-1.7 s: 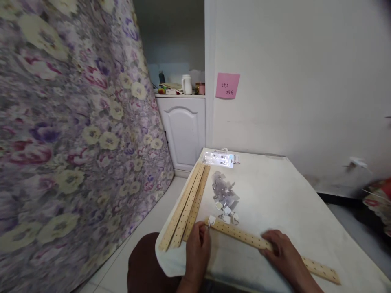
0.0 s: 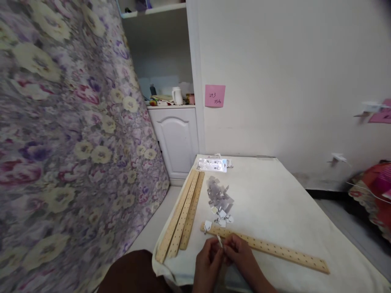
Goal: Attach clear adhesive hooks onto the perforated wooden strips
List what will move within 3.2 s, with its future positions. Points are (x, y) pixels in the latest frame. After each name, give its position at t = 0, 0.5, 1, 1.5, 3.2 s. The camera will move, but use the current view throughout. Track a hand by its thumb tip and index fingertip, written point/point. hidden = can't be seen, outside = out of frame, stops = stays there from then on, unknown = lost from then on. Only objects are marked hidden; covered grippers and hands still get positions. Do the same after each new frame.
bunch of adhesive hooks: (223, 217) (220, 213) (227, 211) (238, 206) (247, 209)
right hand: (222, 248)/(226, 251) (220, 220)/(215, 215) (226, 218)/(225, 223) (241, 212)/(235, 212) (265, 252)/(264, 249)

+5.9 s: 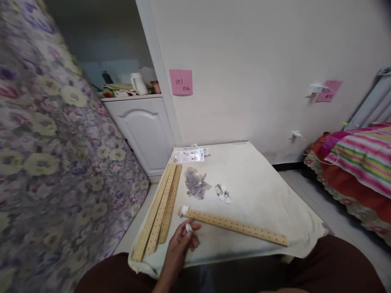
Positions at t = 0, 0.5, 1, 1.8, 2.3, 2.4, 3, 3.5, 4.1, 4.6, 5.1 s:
adhesive hook with white backing: (189, 228) (189, 229) (193, 232) (198, 237) (198, 236) (199, 237) (198, 244) (199, 237) (200, 218) stops

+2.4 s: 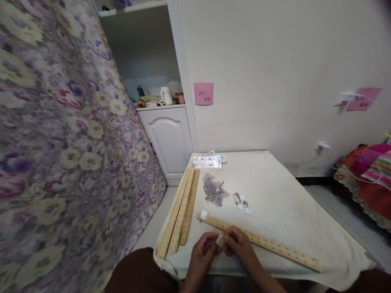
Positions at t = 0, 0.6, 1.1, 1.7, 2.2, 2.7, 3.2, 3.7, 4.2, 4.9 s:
adhesive hook with white backing: (220, 240) (219, 247) (220, 241) (219, 222) (218, 222) (218, 223) (217, 223) (217, 223) stops
left hand: (217, 244)/(218, 237) (218, 245)/(220, 242) (220, 243)/(221, 242) (215, 240)/(218, 233) (214, 232)/(216, 228) (214, 231)/(217, 227) (215, 231)/(218, 228) stops
right hand: (223, 235)/(226, 240) (218, 242)/(222, 248) (222, 241)/(222, 247) (223, 218)/(220, 219) (222, 217)/(219, 218) (221, 218)/(219, 220) (221, 217)/(218, 219) (221, 217)/(218, 219) (221, 216)/(218, 218) (221, 223)/(218, 218)

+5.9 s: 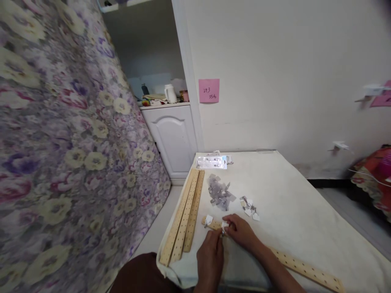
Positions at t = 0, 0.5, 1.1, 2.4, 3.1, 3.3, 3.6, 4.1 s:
right hand: (228, 228)/(224, 220) (236, 228)/(231, 221) (230, 232)/(224, 225) (228, 230)/(224, 224) (248, 221)/(244, 218) (261, 216)/(260, 214) (257, 215)/(259, 214) (258, 214)/(258, 211)

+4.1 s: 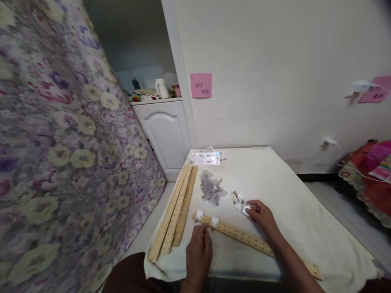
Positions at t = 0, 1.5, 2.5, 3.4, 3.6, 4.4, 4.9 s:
adhesive hook with white backing: (246, 210) (232, 232) (230, 228) stops
left hand: (206, 234)/(209, 227) (230, 240)/(231, 242) (229, 240)/(232, 239) (230, 241)/(233, 240) (230, 241)/(232, 240) (230, 241)/(233, 239) (230, 241)/(231, 243)
right hand: (246, 208)/(247, 206) (237, 233)/(229, 230) (236, 227)/(228, 226) (235, 230)/(230, 228) stops

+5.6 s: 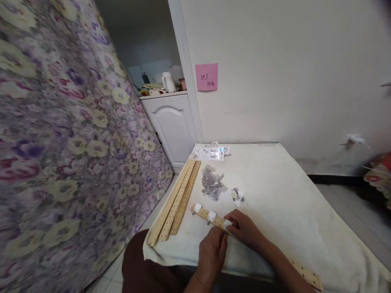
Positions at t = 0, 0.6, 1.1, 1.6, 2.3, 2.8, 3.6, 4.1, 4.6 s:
adhesive hook with white backing: hidden hidden (240, 195) (240, 195) (246, 201) (252, 203) (252, 206) (246, 207) (251, 214)
left hand: (225, 237)/(227, 236) (224, 236)/(228, 235) (223, 237)/(226, 237) (221, 238)/(223, 234) (221, 237)/(221, 239) (238, 243)/(240, 246) (250, 209)/(254, 205) (247, 210)/(248, 215) (251, 215)/(253, 218)
right hand: (231, 228)/(226, 222) (230, 227)/(226, 223) (230, 228)/(225, 220) (240, 213)/(237, 211) (252, 206)/(254, 209) (254, 203)/(256, 206) (260, 207)/(258, 205) (251, 208)/(250, 206) (252, 211)/(253, 212)

